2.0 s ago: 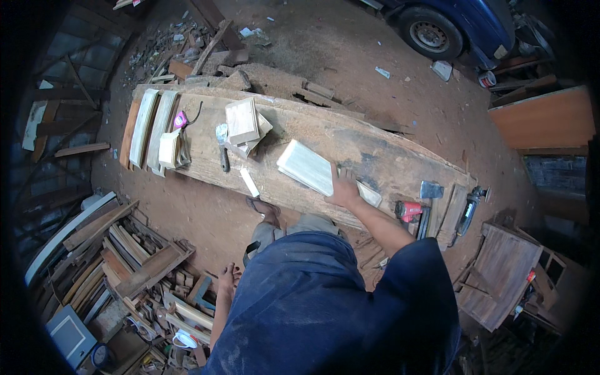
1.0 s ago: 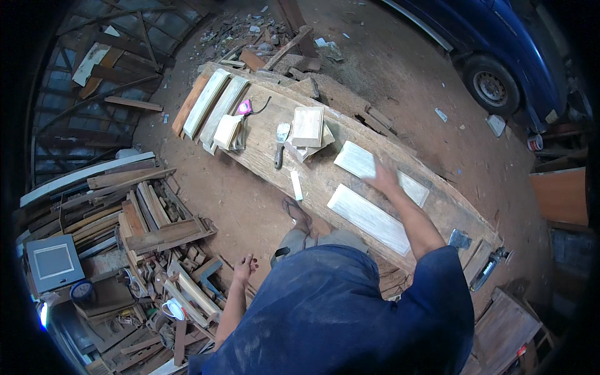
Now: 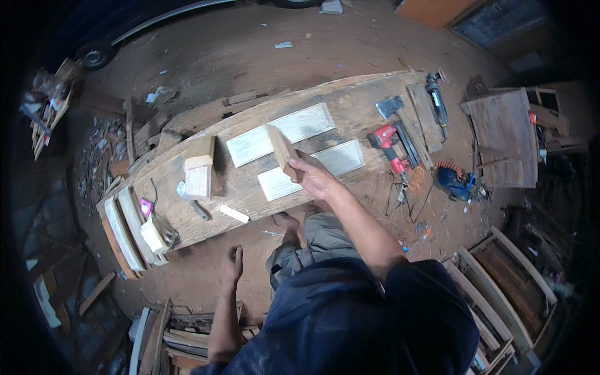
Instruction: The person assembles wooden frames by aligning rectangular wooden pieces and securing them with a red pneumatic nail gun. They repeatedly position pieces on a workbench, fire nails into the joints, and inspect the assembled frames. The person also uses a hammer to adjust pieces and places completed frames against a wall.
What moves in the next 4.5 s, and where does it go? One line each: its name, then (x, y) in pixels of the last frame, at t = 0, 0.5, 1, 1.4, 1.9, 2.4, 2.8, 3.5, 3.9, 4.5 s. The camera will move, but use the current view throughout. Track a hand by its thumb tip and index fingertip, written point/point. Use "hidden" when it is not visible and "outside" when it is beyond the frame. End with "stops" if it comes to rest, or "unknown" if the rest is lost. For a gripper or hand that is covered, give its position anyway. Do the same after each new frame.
long pale wooden plank: (319, 166) (319, 166) (321, 158) (312, 155) (301, 158) (303, 157) (304, 150) (305, 150) (311, 146) (312, 150)
short bevelled wooden block: (282, 152) (325, 156) (379, 159) (387, 156) (375, 156) (359, 156) (355, 153) (354, 154) (346, 153) (338, 152)
left hand: (242, 249)/(241, 250) (314, 159)/(302, 152) (347, 166)/(338, 143) (331, 175)/(329, 144) (326, 179)/(325, 151) (330, 176)/(331, 147) (345, 158)/(338, 127) (347, 158)/(341, 130) (343, 160)/(338, 134) (336, 158)/(332, 141)
right hand: (288, 164)/(286, 152) (342, 165)/(352, 158) (373, 168)/(373, 162) (383, 163)/(385, 160) (369, 165)/(370, 163) (352, 164)/(357, 158) (347, 160)/(351, 153) (347, 164)/(351, 153) (343, 165)/(351, 147) (342, 168)/(350, 146)

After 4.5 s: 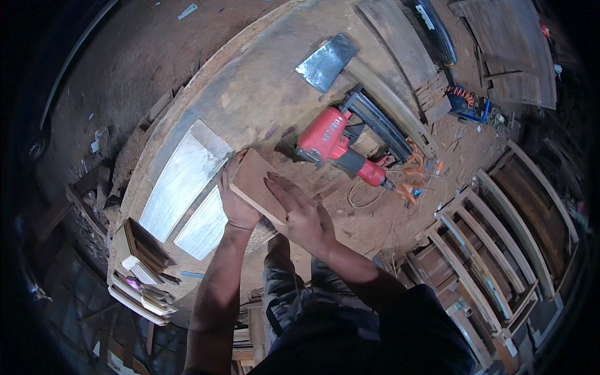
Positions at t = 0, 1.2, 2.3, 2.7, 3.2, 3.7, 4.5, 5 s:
red pneumatic nail gun: (339, 143) (357, 141) (311, 138) (311, 138) (315, 141) (321, 152) (325, 155) (331, 161)
left hand: (267, 182)/(252, 156) (276, 189)/(251, 155) (281, 188)/(249, 154) (280, 187)/(249, 152) (279, 188)/(251, 152) (271, 187)/(250, 158) (270, 187)/(249, 159) (274, 191)/(253, 161)
right hand: (272, 212)/(269, 180) (351, 173)/(356, 143) (314, 147)/(316, 150) (314, 147)/(318, 152) (320, 154)/(324, 158) (328, 163)/(329, 166) (335, 170)/(333, 173) (337, 178)/(340, 176)

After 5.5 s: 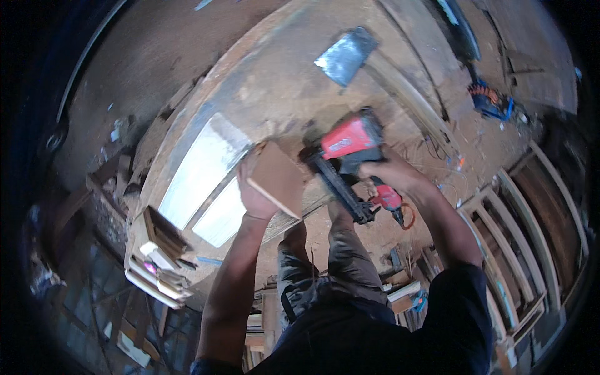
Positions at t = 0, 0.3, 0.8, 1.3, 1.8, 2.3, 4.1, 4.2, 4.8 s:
long pale wooden plank: (225, 208) (237, 201) (265, 218) (277, 219) (257, 189) (264, 192) (259, 211) stops
short bevelled wooden block: (277, 178) (285, 182) (139, 284) (199, 305) (212, 268) stops
short bevelled wooden block: (145, 228) (145, 228) (145, 228) (145, 228) (145, 228) (153, 221) (312, 188) stops
red pneumatic nail gun: (353, 157) (379, 130) (351, 136) stops
left hand: (296, 183)/(277, 150) (309, 183)/(280, 144) (194, 239)/(172, 205) (217, 286)/(207, 275) (220, 258)/(215, 246) (165, 222)/(148, 218) (295, 194)/(275, 163) (296, 193)/(275, 162) (306, 198)/(276, 161)
right hand: (363, 173)/(361, 167) (381, 170)/(386, 135) (284, 240)/(290, 198) (266, 255)/(258, 226) (272, 215)/(274, 190) (356, 228)/(362, 215) (307, 200)/(309, 185) (306, 200)/(308, 186) (310, 207)/(314, 194)

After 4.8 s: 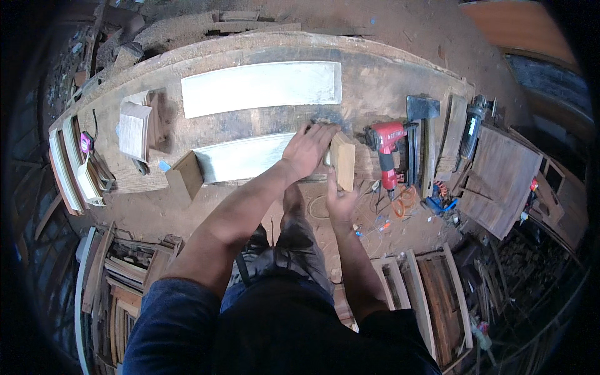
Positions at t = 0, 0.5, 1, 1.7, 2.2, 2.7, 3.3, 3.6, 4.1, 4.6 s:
long pale wooden plank: (259, 156) (257, 155) (245, 152) (236, 152) stops
short bevelled wooden block: (343, 161) (339, 163) (327, 160) (317, 159) (315, 159) stops
red pneumatic nail gun: (390, 147) (390, 147) (390, 147) (386, 145) (402, 159) (380, 150) (378, 152) (378, 152) (373, 163) (374, 167)
left hand: (329, 166)/(336, 125) (331, 169)/(337, 128) (324, 169)/(329, 129) (315, 162)/(324, 127) (315, 164)/(321, 127) (318, 165)/(322, 127) (318, 166)/(323, 127) (318, 167)/(324, 127) (315, 166)/(320, 129) (314, 161)/(321, 128)
right hand: (330, 175)/(337, 167) (326, 174)/(339, 163) (369, 166)/(394, 145) (367, 159)/(395, 142) (392, 162)/(391, 161) (375, 153)/(374, 156) (373, 158)/(372, 159) (373, 160)/(373, 160) (368, 170)/(367, 171) (369, 171)/(368, 173)

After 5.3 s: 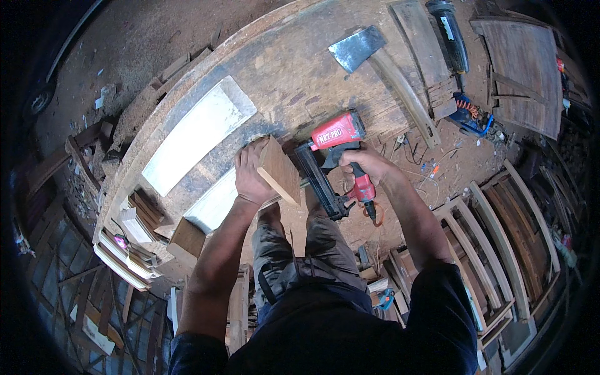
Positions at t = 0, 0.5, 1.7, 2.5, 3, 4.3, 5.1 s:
long pale wooden plank: (218, 196) (218, 196) (218, 196) (218, 196) (218, 197) outside outside
short bevelled wooden block: (187, 240) (187, 240) (187, 240) (187, 240) (187, 240) (278, 296) (209, 322)
red pneumatic nail gun: (337, 153) (340, 161) (338, 159) (329, 144) (342, 141) (340, 111) (340, 111)
right hand: (341, 162)/(339, 161) (344, 169)/(344, 167) (342, 167)/(339, 167) (331, 153)/(335, 155) (342, 149)/(343, 151) (253, 372)/(239, 373) outside/(140, 361)

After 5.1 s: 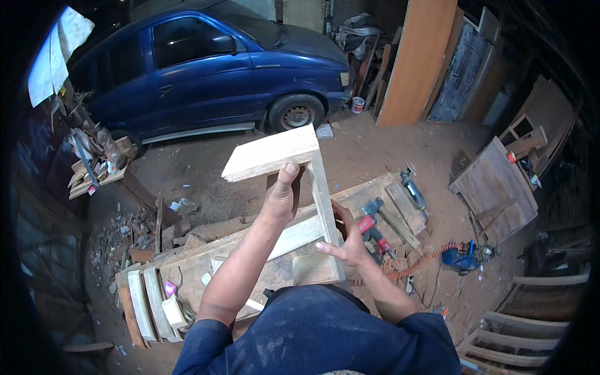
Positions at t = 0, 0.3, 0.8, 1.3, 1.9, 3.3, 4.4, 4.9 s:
long pale wooden plank: (292, 238) (292, 238) (292, 238) (293, 249) (302, 272) stops
long pale wooden plank: (324, 208) (351, 202) (374, 244) (386, 278) (316, 279) (301, 293) (303, 292) (303, 288)
short bevelled wooden block: (314, 269) (334, 261) (378, 305) hidden hidden (344, 271) (349, 269) (345, 264)
short bevelled wooden block: (272, 154) (308, 148) (338, 217) hidden hidden (254, 283) stops
left hand: (295, 167)/(304, 152) (253, 213)/(251, 206) (266, 270)/(256, 260) (283, 270)/(274, 246) (255, 285)/(258, 286) (248, 284)/(259, 287) (253, 286)/(266, 291) (241, 268)/(243, 270)
right hand: (318, 247)/(331, 203) (340, 231)/(359, 200) (373, 265)/(388, 244) (385, 309)/(404, 283) (333, 296)/(323, 269) (346, 260)/(339, 275) (351, 251)/(348, 265) (349, 254)/(348, 265)

